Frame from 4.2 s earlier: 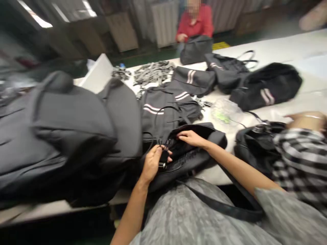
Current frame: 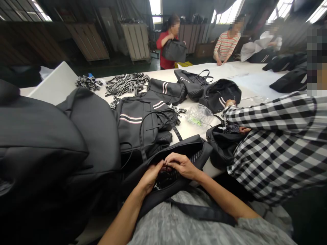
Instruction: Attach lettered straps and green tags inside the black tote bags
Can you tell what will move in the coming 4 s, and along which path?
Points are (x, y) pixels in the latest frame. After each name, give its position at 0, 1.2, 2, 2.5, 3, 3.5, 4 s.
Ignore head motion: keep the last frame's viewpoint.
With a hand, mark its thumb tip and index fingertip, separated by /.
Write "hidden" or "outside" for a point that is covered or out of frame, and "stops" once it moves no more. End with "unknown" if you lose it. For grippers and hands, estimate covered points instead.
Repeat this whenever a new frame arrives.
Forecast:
black tote bag with patterned lining: (169, 170) (169, 170) (163, 166) (167, 164) stops
folded black-and-white lettered strap: (165, 177) hidden hidden (167, 169) (161, 160) (163, 165) (168, 169)
thin plastic tag fastener: (165, 163) (174, 162) hidden hidden (176, 157) (176, 163) hidden
left hand: (165, 160)/(169, 164) (173, 167)/(174, 170) (173, 164)/(170, 155) (165, 165)/(163, 158) (159, 154)/(160, 152) (164, 163)/(161, 159) (169, 171)/(172, 159)
right hand: (168, 165)/(167, 166) (178, 163)/(173, 163) (177, 158)/(176, 161) (179, 154)/(178, 161) (178, 156)/(174, 159) (174, 166)/(173, 169) (171, 164)/(171, 168)

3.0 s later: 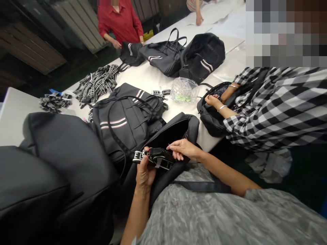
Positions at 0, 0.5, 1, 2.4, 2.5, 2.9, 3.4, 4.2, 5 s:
black tote bag with patterned lining: (162, 157) (162, 157) (162, 157) (162, 157) (162, 157) (161, 154) (158, 152) (156, 148) (156, 148)
folded black-and-white lettered strap: (152, 158) (157, 161) (163, 163) (163, 166) (164, 166) (165, 153) (161, 149) (158, 151) (157, 151)
left hand: (146, 154)/(148, 150) (157, 159)/(153, 156) (165, 164)/(165, 151) (166, 152)/(168, 159) (167, 151)/(169, 155) (162, 135)/(167, 130) (155, 131)/(160, 129) (152, 130)/(154, 131) (148, 128)/(149, 129)
right hand: (169, 147)/(168, 150) (168, 158)/(169, 160) (163, 157)/(166, 161) (167, 153)/(165, 151) (168, 150)/(167, 149) (172, 137)/(171, 138) (163, 130)/(162, 131) (160, 130)/(158, 131) (152, 129)/(151, 132)

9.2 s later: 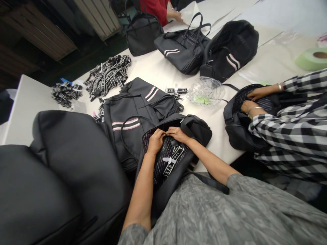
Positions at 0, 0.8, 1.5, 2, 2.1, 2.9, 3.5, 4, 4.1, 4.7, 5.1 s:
left hand: (165, 134)/(167, 135) (163, 134)/(164, 134) (165, 142)/(166, 143) (165, 141)/(166, 143) (165, 142)/(167, 144) (166, 141)/(167, 142) (166, 141)/(168, 141) (165, 143)/(168, 141) (165, 143)/(167, 142) (164, 143)/(169, 141) (166, 136)/(168, 134)
right hand: (167, 134)/(165, 136) (169, 136)/(168, 138) (169, 141)/(170, 143) (168, 140)/(168, 141) (169, 140)/(168, 140) (166, 141)/(167, 141) (166, 137)/(165, 137) (164, 138)/(164, 139) (164, 138)/(164, 138) (169, 137)/(168, 139) (171, 134)/(169, 134)

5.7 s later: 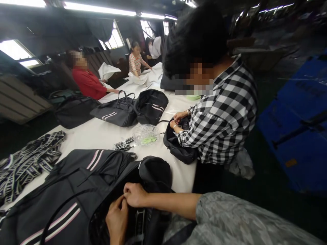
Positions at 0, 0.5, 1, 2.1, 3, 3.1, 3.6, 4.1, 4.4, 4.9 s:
black tote bag with patterned lining: (135, 201) (138, 197) (142, 227) (139, 229) stops
left hand: (124, 200)/(126, 198) (125, 197)/(125, 198) (119, 200)/(121, 200) (127, 205)/(127, 203) (132, 207)/(133, 206) (132, 208)/(133, 207) (132, 208)/(133, 206) (133, 205)/(134, 205) (134, 203)/(136, 203) (134, 204)/(137, 202)
right hand: (127, 199)/(125, 197) (131, 199)/(128, 197) (139, 195)/(137, 199) (129, 201)/(129, 197) (135, 201)/(135, 202) (136, 201)/(136, 202) (136, 201)/(136, 202) (135, 203)/(137, 200) (135, 202)/(135, 200) (136, 205)/(131, 201)

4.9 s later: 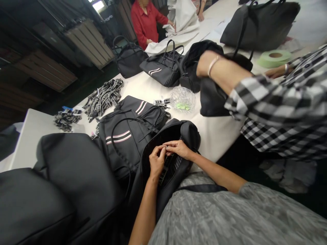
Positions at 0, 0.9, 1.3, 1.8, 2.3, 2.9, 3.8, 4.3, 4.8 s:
black tote bag with patterned lining: (165, 162) (165, 162) (165, 162) (165, 162) (165, 162) (165, 162) (165, 162) (164, 166) (165, 172)
folded black-and-white lettered strap: (165, 170) (165, 170) (165, 170) (165, 170) (165, 170) (165, 170) (165, 170) (165, 170) (164, 177)
left hand: (165, 148)/(166, 148) (164, 149)/(166, 148) (164, 148)/(165, 147) (164, 149)/(166, 148) (166, 153)/(167, 151) (165, 154)/(167, 152) (163, 157)/(165, 154) (156, 158)/(157, 152) (147, 163)/(129, 150)
right hand: (166, 149)/(162, 146) (166, 148)/(164, 147) (166, 148)/(164, 148) (166, 149)/(165, 149) (167, 150)/(164, 151) (168, 152)/(165, 153) (171, 157)/(168, 154) (174, 147)/(172, 138) (169, 163)/(171, 158)

